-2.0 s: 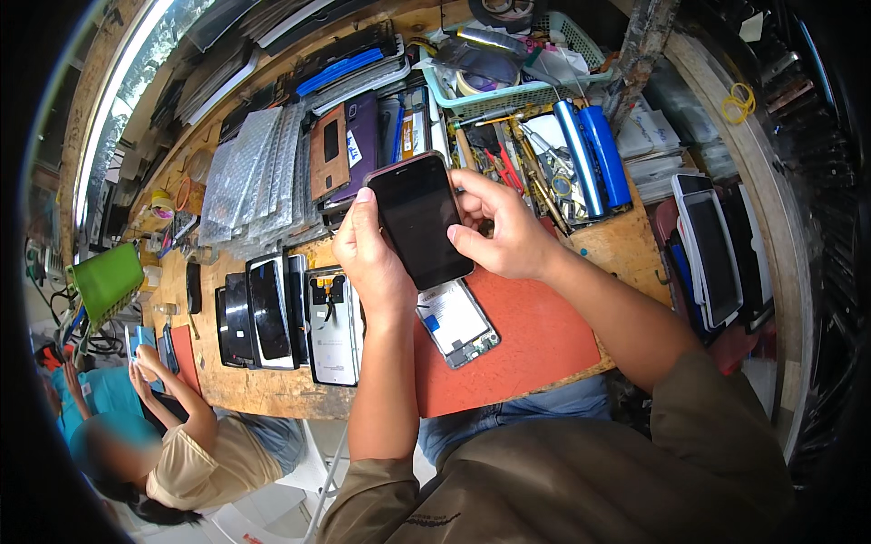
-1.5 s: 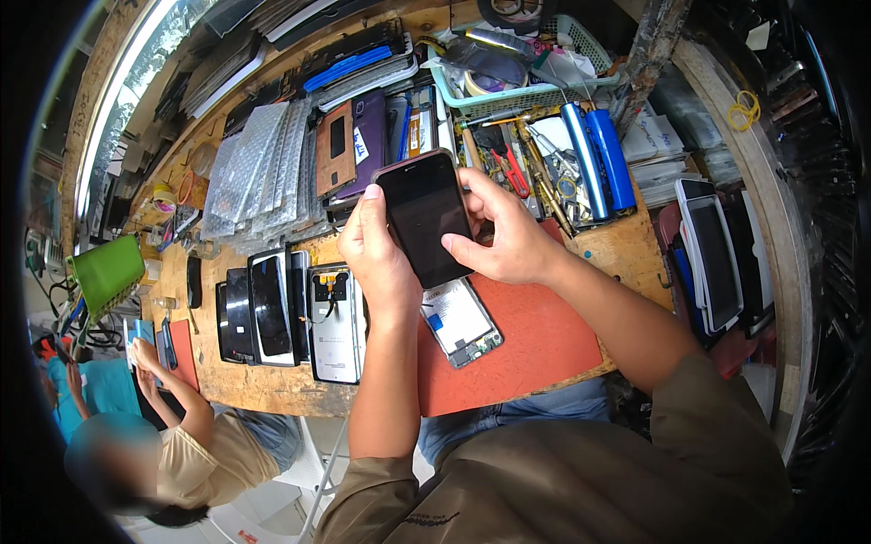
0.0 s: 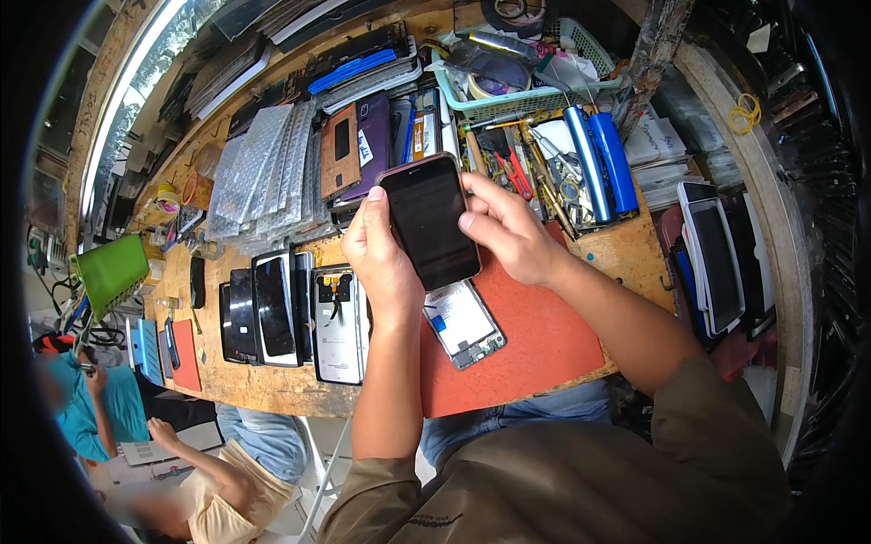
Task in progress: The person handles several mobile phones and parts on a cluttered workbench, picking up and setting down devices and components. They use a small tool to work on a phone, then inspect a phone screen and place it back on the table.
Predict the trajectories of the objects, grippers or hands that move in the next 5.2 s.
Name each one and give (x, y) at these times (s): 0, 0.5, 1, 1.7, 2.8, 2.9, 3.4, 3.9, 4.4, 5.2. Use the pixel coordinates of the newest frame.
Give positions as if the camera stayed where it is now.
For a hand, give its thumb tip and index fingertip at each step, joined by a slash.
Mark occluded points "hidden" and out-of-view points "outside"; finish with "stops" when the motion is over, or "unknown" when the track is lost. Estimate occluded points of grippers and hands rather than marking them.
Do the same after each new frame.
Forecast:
black smartphone in a case: (430, 223) (431, 222) (430, 223) (432, 221) (444, 222) (444, 221) (448, 224) (447, 222) (438, 219) (491, 184)
left hand: (370, 191)/(405, 186) (381, 192)/(409, 193) (374, 191)/(402, 190) (380, 188)/(407, 186) (390, 185)/(420, 184) (390, 187)/(419, 184) (397, 186)/(424, 189) (392, 185)/(422, 189) (381, 182)/(409, 185) (409, 177)/(431, 171)
right hand: (463, 220)/(443, 188) (469, 200)/(444, 187) (468, 210)/(446, 194) (462, 232)/(444, 182) (470, 235)/(450, 189) (470, 233)/(453, 188) (459, 213)/(449, 188) (456, 210)/(447, 184) (455, 225)/(447, 183) (514, 131)/(506, 145)

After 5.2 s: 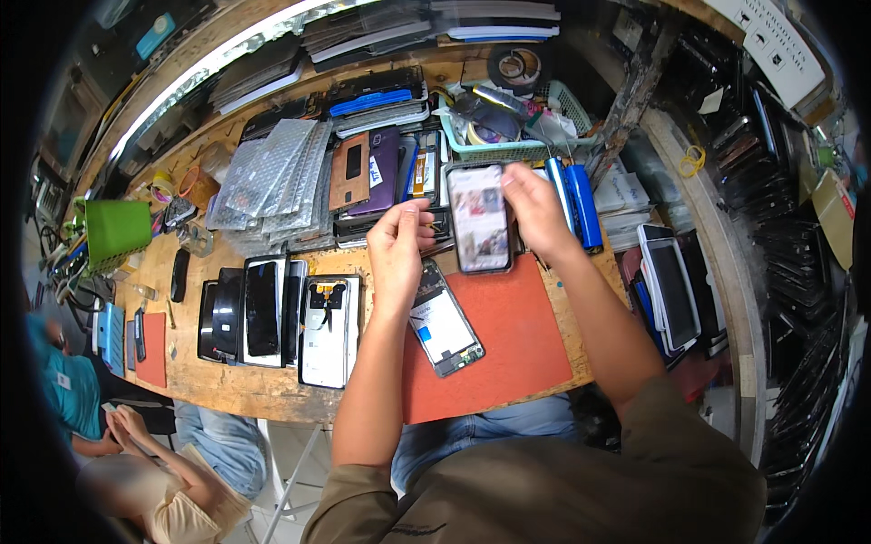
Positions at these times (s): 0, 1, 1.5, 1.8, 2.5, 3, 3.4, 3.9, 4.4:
black smartphone in a case: (479, 218) (528, 117) (520, 116) (516, 121) (486, 116) (421, 90) (409, 99) (400, 103) (402, 101)
left hand: (411, 203)/(428, 201) (460, 191)/(462, 186) (490, 195)/(488, 184) (474, 203)/(487, 172) (425, 225)/(424, 209) (418, 226)/(419, 217) (397, 227)/(396, 212) (425, 221)/(408, 211) (386, 405)/(384, 407)
right hand: (504, 174)/(495, 185) (549, 88)/(543, 93) (540, 84)/(531, 93) (539, 84)/(526, 92) (509, 76)/(501, 79) (440, 62)/(438, 63) (423, 70)/(422, 67) (419, 77)/(417, 77) (471, 114)/(468, 105)

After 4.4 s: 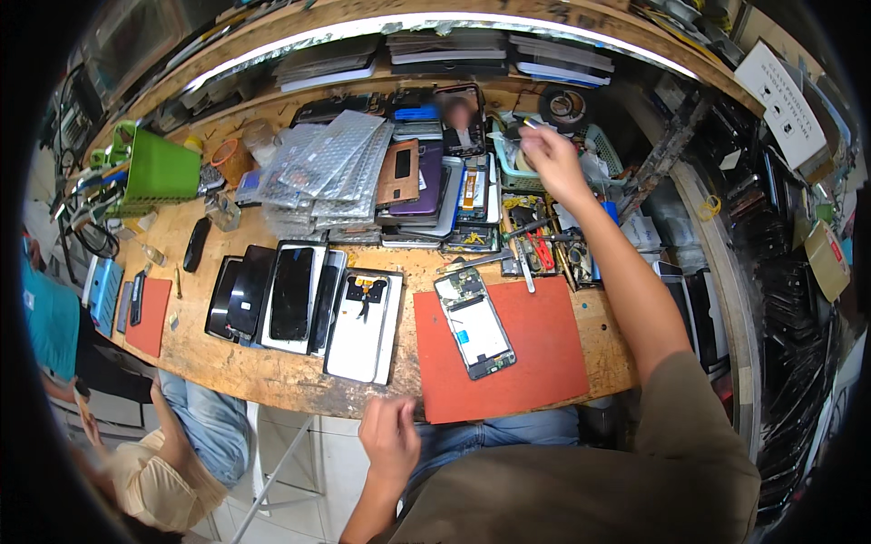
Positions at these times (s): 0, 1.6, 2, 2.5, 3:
left hand: (410, 404)/(408, 406) (324, 374)/(321, 371) (328, 369)/(325, 364) stops
right hand: (522, 142)/(518, 134) (449, 109)/(495, 82) (453, 105)/(502, 75) (553, 275)/(552, 267) (533, 307)/(534, 277)

